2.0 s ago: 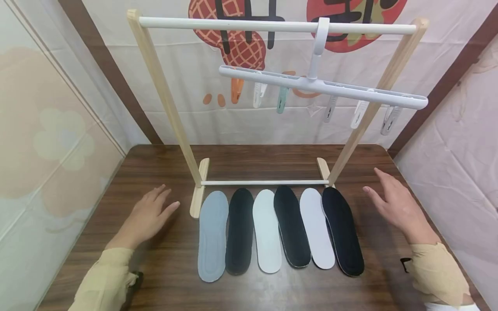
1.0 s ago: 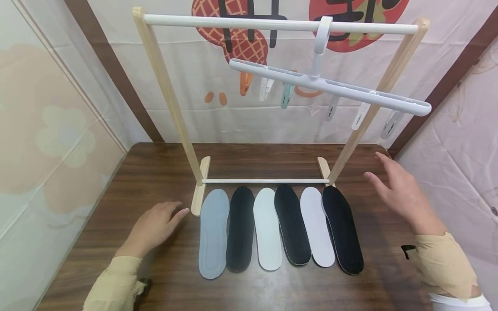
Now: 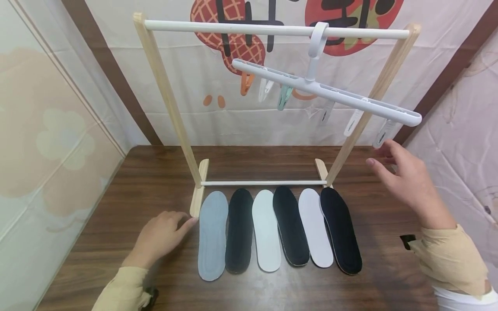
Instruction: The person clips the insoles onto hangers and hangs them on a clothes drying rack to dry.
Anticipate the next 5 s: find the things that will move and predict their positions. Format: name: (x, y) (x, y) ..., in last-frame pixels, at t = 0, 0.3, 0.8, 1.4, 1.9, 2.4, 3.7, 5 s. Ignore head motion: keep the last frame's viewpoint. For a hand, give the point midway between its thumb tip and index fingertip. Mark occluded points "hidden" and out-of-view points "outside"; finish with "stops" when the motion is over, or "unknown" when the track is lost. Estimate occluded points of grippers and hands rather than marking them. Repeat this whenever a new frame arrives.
light blue insole: (212, 235) (212, 235) (212, 235) (212, 235) (212, 235) (213, 235) (205, 234) (219, 227)
left hand: (182, 217) (184, 218) (186, 219) (190, 220) (193, 226) (194, 231) (189, 218) (203, 212)
right hand: (361, 156) (361, 153) (361, 142) (367, 131) (363, 133) (360, 134) (363, 131) (361, 127)

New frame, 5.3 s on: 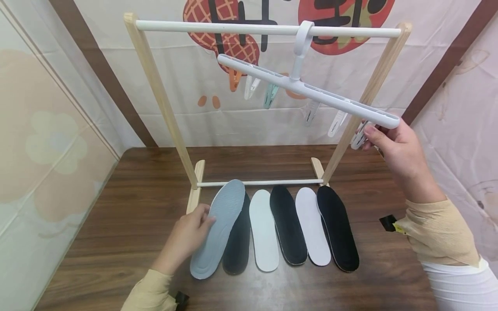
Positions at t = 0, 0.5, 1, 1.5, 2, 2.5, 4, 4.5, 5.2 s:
light blue insole: (219, 228) (227, 228) (236, 223) (240, 223) (246, 226) (251, 225) (260, 220) (264, 218) (268, 216)
pale gray clip hanger: (296, 86) (292, 85) (289, 86) stops
left hand: (203, 213) (211, 214) (220, 210) (225, 210) (230, 213) (236, 212) (243, 206) (247, 205) (252, 203)

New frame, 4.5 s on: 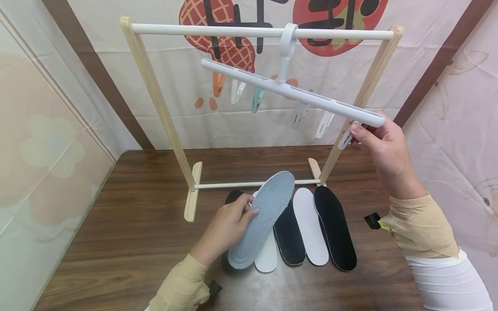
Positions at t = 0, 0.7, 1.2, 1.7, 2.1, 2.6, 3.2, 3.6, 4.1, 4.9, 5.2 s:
light blue insole: (262, 219) (267, 217) (270, 217) (275, 217) (280, 215) (285, 213) (291, 208) (292, 206) (296, 204) (303, 199) (305, 199)
left hand: (246, 206) (250, 205) (253, 205) (257, 204) (262, 203) (266, 201) (272, 196) (274, 195) (276, 193) (282, 189) (284, 189)

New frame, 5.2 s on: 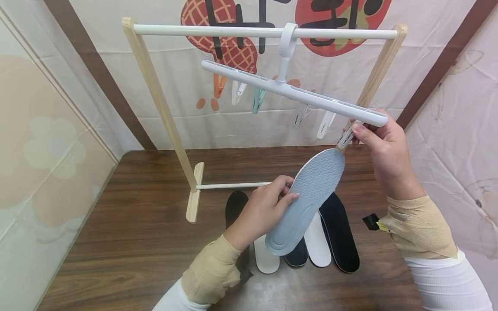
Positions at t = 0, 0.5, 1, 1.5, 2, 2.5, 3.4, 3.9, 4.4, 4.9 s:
light blue insole: (307, 200) (310, 200) (312, 199) (313, 196) (314, 196) (316, 194) (319, 192) stops
left hand: (285, 190) (287, 190) (289, 190) (291, 187) (291, 187) (293, 185) stops

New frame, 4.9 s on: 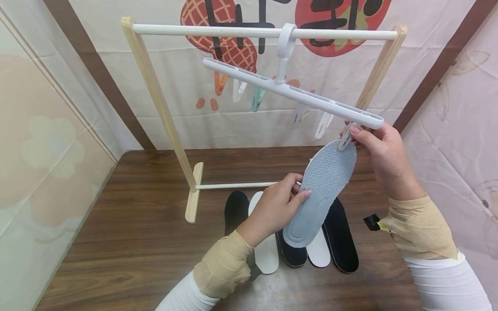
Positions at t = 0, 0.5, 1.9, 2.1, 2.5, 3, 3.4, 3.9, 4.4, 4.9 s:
light blue insole: (321, 192) (322, 190) (330, 184) stops
left hand: (297, 186) (294, 189) (277, 192) (274, 193) (265, 195) (250, 199) (241, 205) (234, 211) (228, 217) (223, 221)

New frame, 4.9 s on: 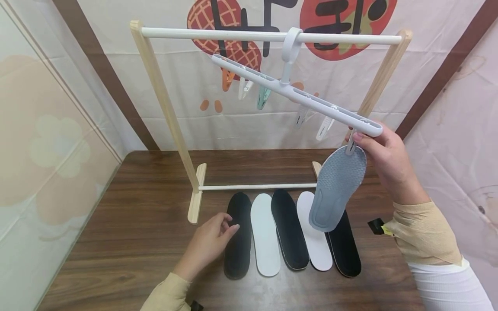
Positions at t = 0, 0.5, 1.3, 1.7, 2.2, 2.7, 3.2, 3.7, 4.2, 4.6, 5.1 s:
left hand: (225, 222) (221, 225) (218, 234) (218, 236) (219, 237) (220, 238) (220, 234) (221, 231) stops
right hand: (340, 132) (340, 132) (341, 136) (342, 139) (344, 143) (350, 146) (356, 156) (345, 158) (335, 152) (330, 149) (326, 147)

